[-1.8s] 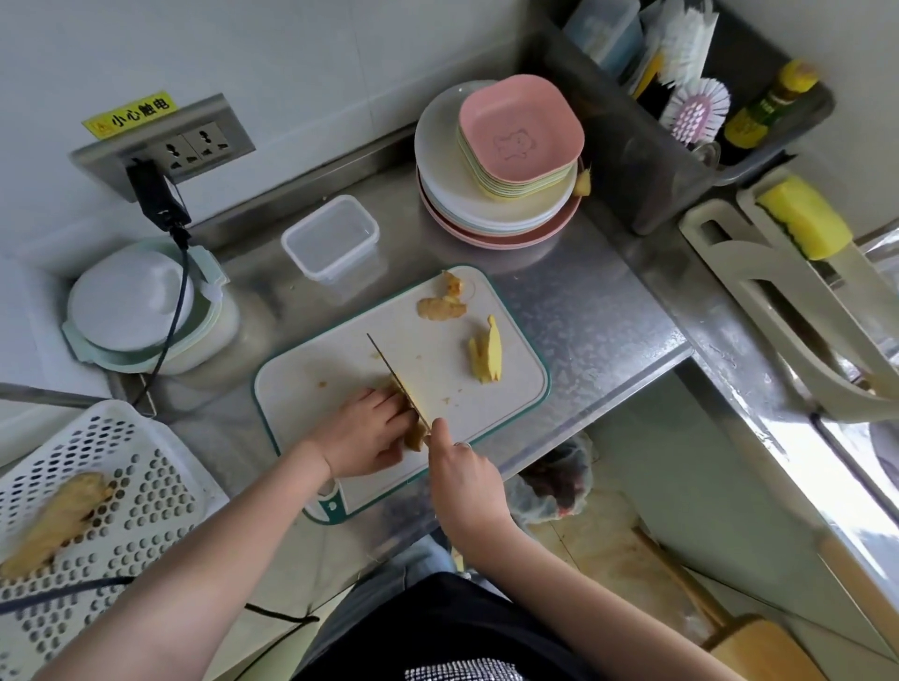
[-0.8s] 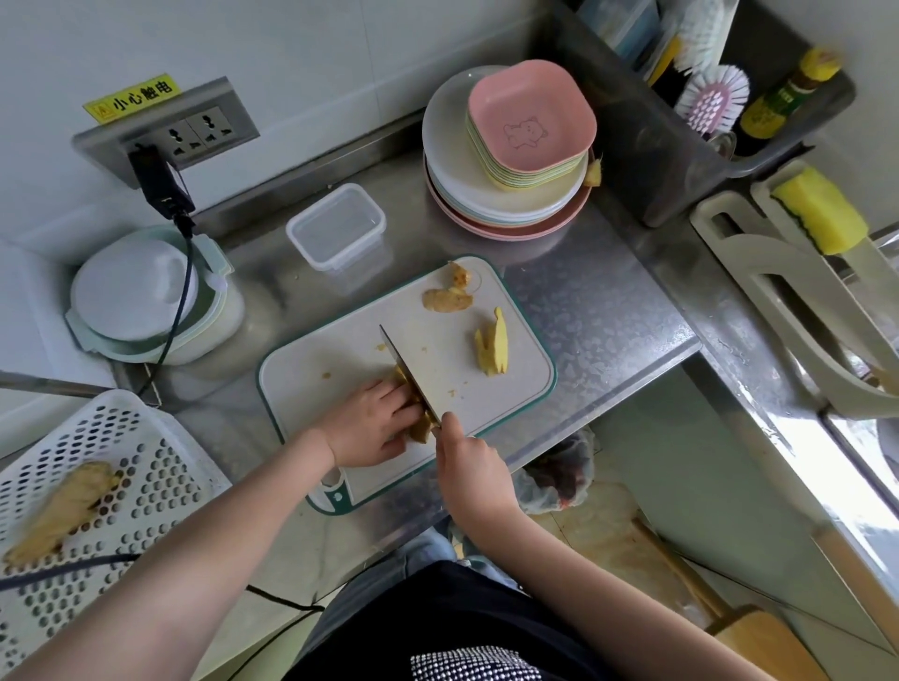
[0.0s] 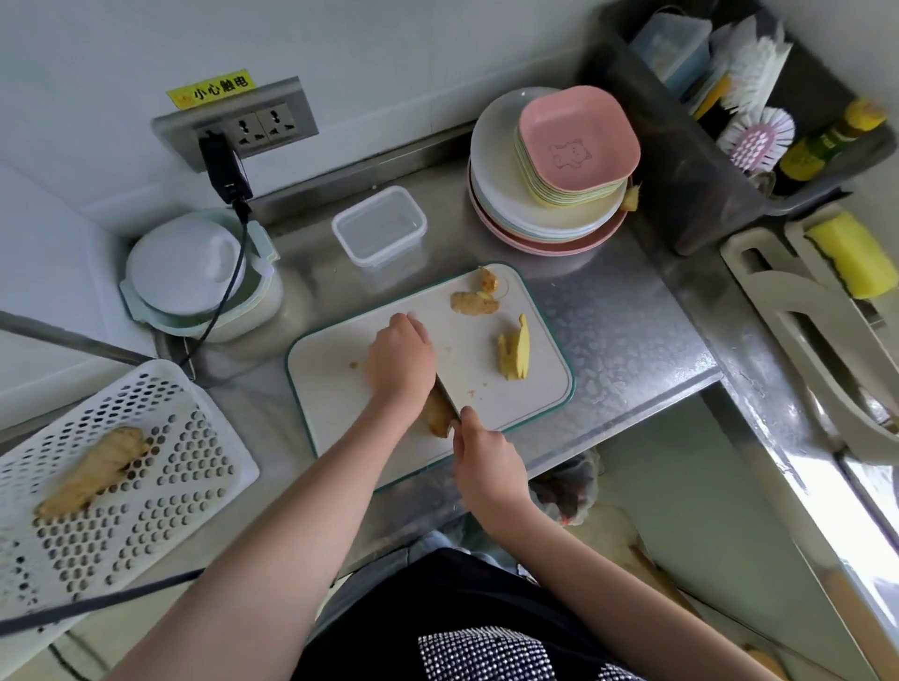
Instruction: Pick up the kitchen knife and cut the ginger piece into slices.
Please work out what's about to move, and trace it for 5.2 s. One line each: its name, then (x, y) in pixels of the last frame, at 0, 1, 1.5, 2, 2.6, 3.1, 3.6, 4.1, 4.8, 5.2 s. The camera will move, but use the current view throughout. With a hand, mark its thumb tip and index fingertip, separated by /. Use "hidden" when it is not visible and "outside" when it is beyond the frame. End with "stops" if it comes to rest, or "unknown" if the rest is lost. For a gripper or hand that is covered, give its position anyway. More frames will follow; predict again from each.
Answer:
kitchen knife with black handle: (447, 397) (450, 402) (448, 399) (446, 400) (445, 397) (442, 391) (447, 370) (487, 379) (507, 387) (487, 367)
ginger slice: hidden hidden hidden hidden hidden hidden hidden (479, 357) (476, 323) (461, 318)
left hand: (407, 308)/(402, 327) (419, 297)/(395, 301) (419, 290)/(403, 302) (418, 287)/(405, 297) (416, 290)/(403, 299) (416, 289)/(403, 298) (394, 361)/(374, 365) (459, 327)/(449, 319) (469, 319)/(468, 316) (403, 327)/(396, 333)
right hand: (461, 430)/(466, 436) (461, 425)/(466, 432) (460, 424)/(465, 431) (461, 431)/(459, 431) (463, 429)/(460, 425) (463, 424)/(460, 423) (467, 406)/(475, 414) (510, 402)/(511, 365) (557, 411)/(557, 385) (510, 401)/(520, 404)

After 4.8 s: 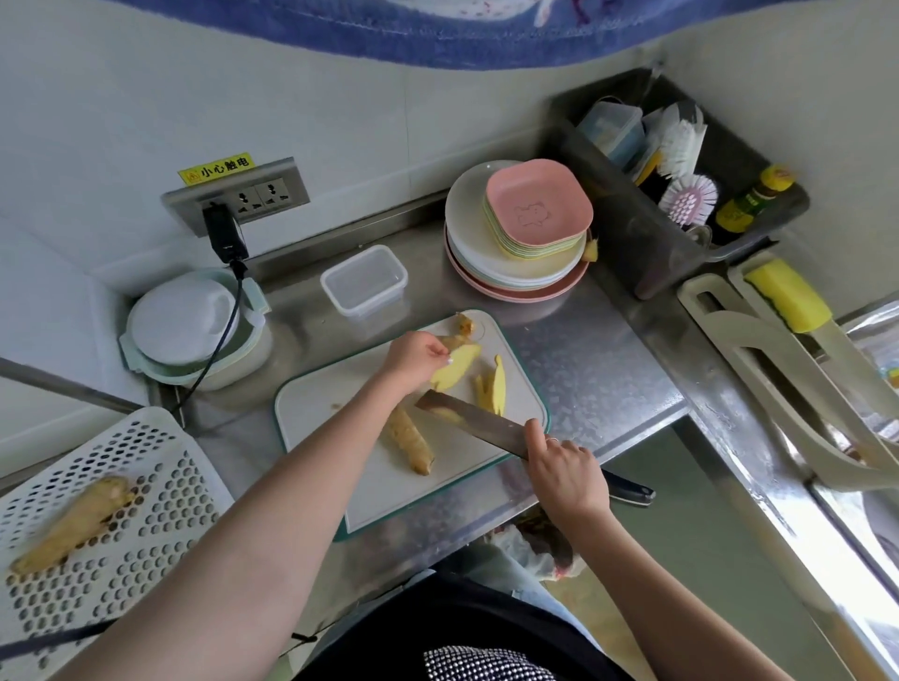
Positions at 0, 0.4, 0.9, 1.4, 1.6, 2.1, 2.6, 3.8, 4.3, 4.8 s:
kitchen knife with black handle: (485, 425) (464, 406) (414, 413) (415, 417) (413, 415) (409, 413) (404, 404) (415, 423) stops
ginger slice: (455, 366) (433, 356) stops
left hand: (448, 361)/(446, 359) (384, 370)/(378, 376) (404, 492)/(414, 457) (394, 496)/(413, 454) (403, 482)/(418, 446) (399, 484)/(403, 451) (391, 501)/(404, 450) (371, 329)/(360, 337) (385, 331)/(375, 347) (386, 331)/(372, 331)
right hand: (533, 447)/(531, 421) (487, 437)/(497, 441) (435, 446)/(446, 454) (432, 455)/(444, 465) (432, 454)/(446, 465) (426, 444)/(434, 456) (437, 445)/(436, 433) (450, 457)/(430, 433) stops

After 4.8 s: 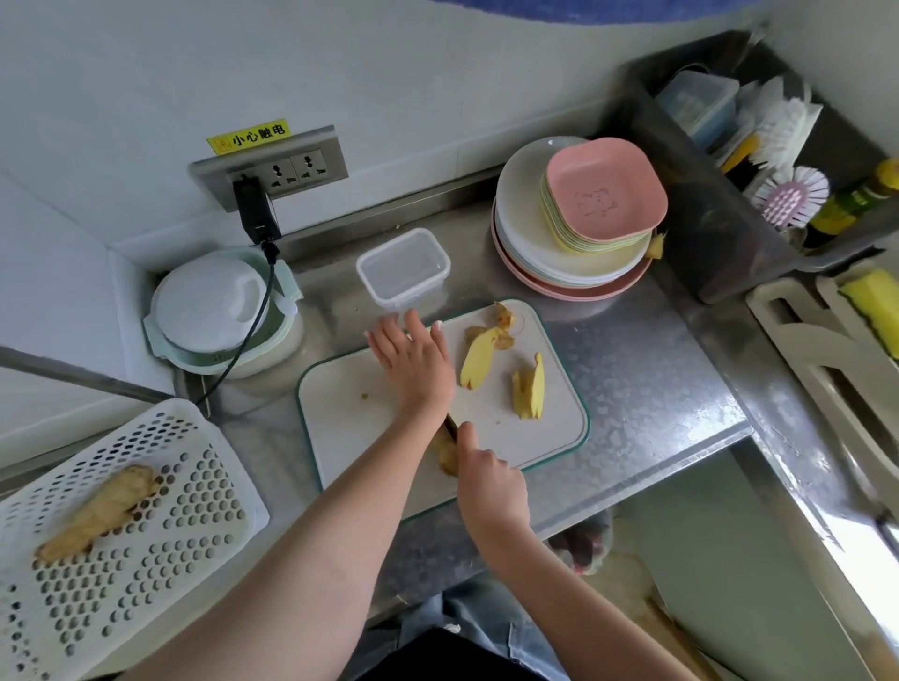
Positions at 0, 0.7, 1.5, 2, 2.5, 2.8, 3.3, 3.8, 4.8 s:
kitchen knife with black handle: (451, 425) (433, 416) (515, 391) (566, 392) (466, 403) (445, 412) (436, 419) (434, 416) (445, 424)
ginger slice: hidden hidden hidden (487, 386) (508, 379) stops
left hand: (426, 326)/(409, 324) (390, 386)/(379, 398) (442, 368)/(463, 385) (484, 388)/(485, 375) (427, 467)/(419, 462) (419, 479)/(432, 461) (412, 488)/(442, 444) (421, 468)/(447, 435) (390, 327)/(377, 345)
right hand: (491, 472)/(467, 438) (484, 469)/(464, 437) (524, 398)/(521, 425) (576, 398)/(570, 420) (482, 425)/(491, 443) (465, 441)/(486, 458) (470, 462)/(475, 460) (478, 469)/(472, 454) (495, 465)/(472, 438)

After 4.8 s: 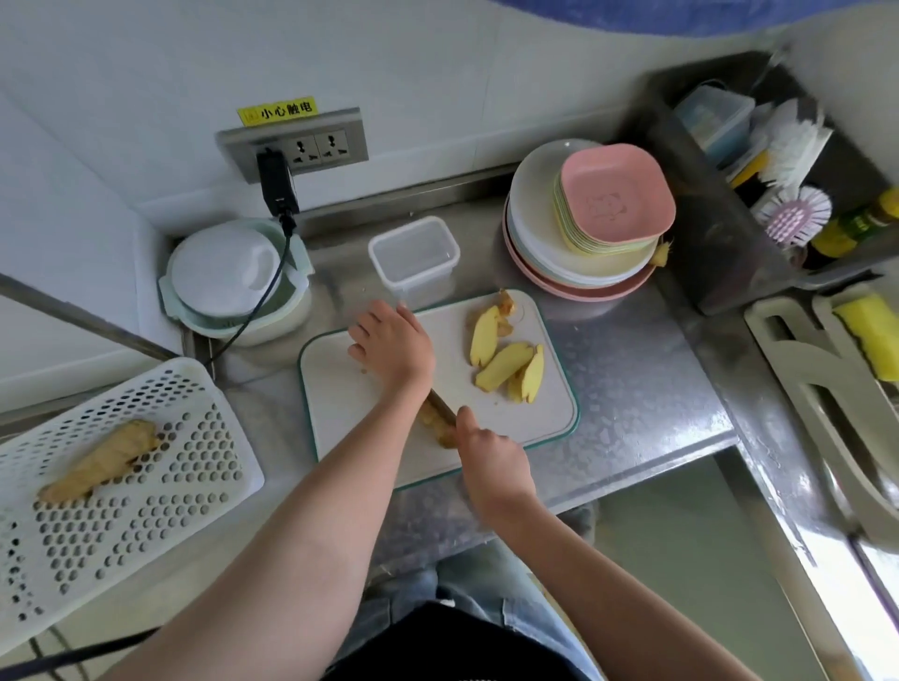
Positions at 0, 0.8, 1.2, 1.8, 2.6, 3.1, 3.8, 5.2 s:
kitchen knife with black handle: (441, 406) (437, 404) (434, 407) (433, 402) (486, 392) (528, 389) (431, 404) (428, 416)
ginger slice: hidden hidden hidden hidden (458, 382) (478, 354) stops
left hand: (396, 308)/(382, 324) (394, 308)/(389, 319) (396, 309)/(395, 332) (389, 316)/(378, 327) (464, 370)/(476, 368) (420, 364)/(428, 349) (388, 473)/(410, 443) (385, 378)/(379, 408)
right hand: (485, 449)/(466, 421) (478, 449)/(462, 422) (479, 460)/(458, 428) (475, 442)/(461, 426) (498, 396)/(492, 421) (537, 405)/(542, 433) (454, 431)/(473, 443) (459, 451)/(457, 438)

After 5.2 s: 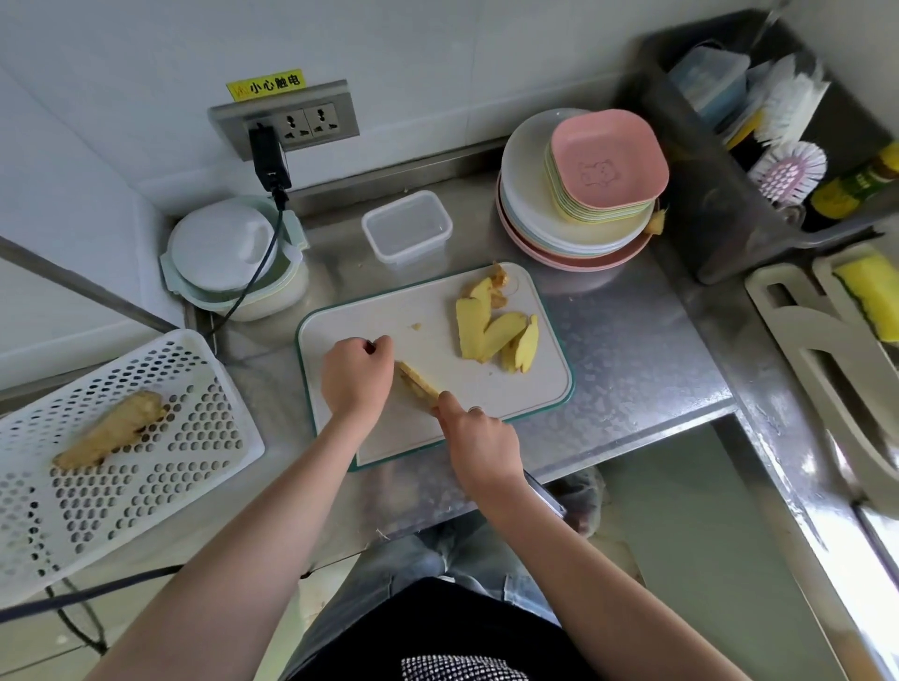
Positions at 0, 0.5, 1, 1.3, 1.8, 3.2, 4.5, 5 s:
kitchen knife with black handle: (420, 383) (423, 381) (458, 355) (479, 352) (455, 353) (429, 356) (472, 345) (458, 365)
ginger piece: (417, 388) (417, 388) (421, 387) (429, 360) (425, 386) (425, 385) (405, 368) (416, 403)
left hand: (377, 346)/(370, 374) (381, 337)/(378, 368) (396, 370)/(407, 349) (425, 377)/(407, 375) (417, 381)/(396, 411) (426, 382)/(413, 394) (406, 380)/(407, 359) (392, 383)/(389, 377)
right hand: (452, 418)/(450, 405) (459, 416)/(457, 404) (475, 387)/(490, 402) (495, 385)/(504, 404) (468, 388)/(476, 409) (463, 404)/(456, 395) (482, 373)/(483, 396) (481, 388)/(497, 379)

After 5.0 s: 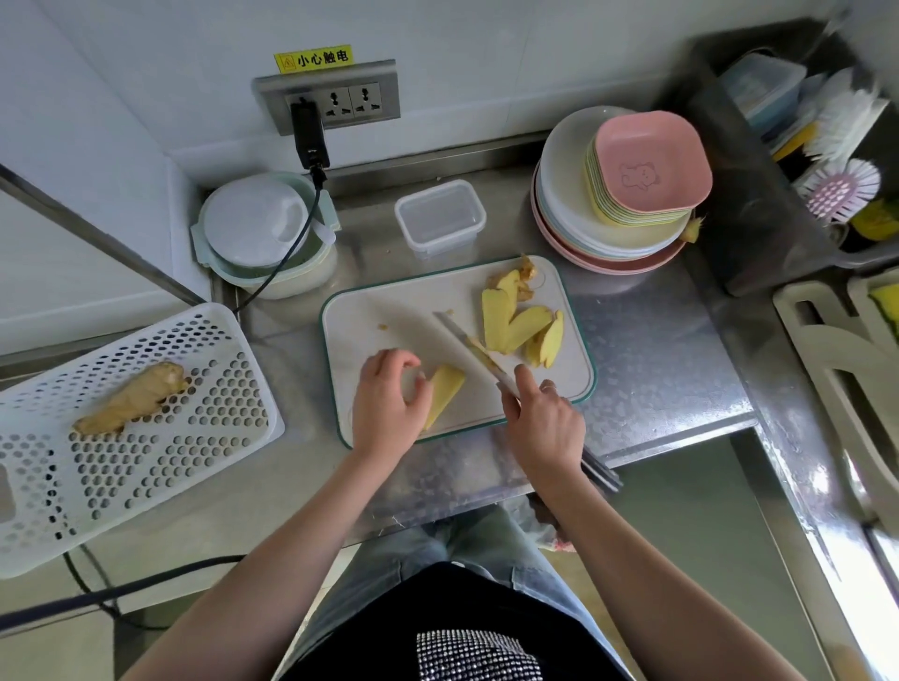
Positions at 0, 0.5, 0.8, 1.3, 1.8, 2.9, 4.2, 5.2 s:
kitchen knife with black handle: (485, 359) (493, 390) (492, 393) (519, 348) (497, 348) (490, 353) (503, 356) (504, 345)
ginger piece: (440, 395) (427, 408) (427, 408) (439, 392) (443, 386) (425, 379) (446, 381) (451, 380)
thin ginger sliver: (483, 355) (469, 359) (475, 332) (458, 331) stops
left hand: (421, 373)/(416, 366) (487, 364)/(488, 357) (465, 325)/(468, 329) (445, 382)/(429, 376) (442, 379)/(424, 364) (414, 390)/(404, 369) (455, 375)/(429, 357) (435, 376)/(415, 386)
right hand: (506, 385)/(522, 377) (510, 437)/(534, 387) (513, 438)/(541, 398) (534, 388)/(537, 405) (507, 388)/(511, 416) (499, 386)/(501, 413) (509, 388)/(513, 417) (513, 382)/(517, 410)

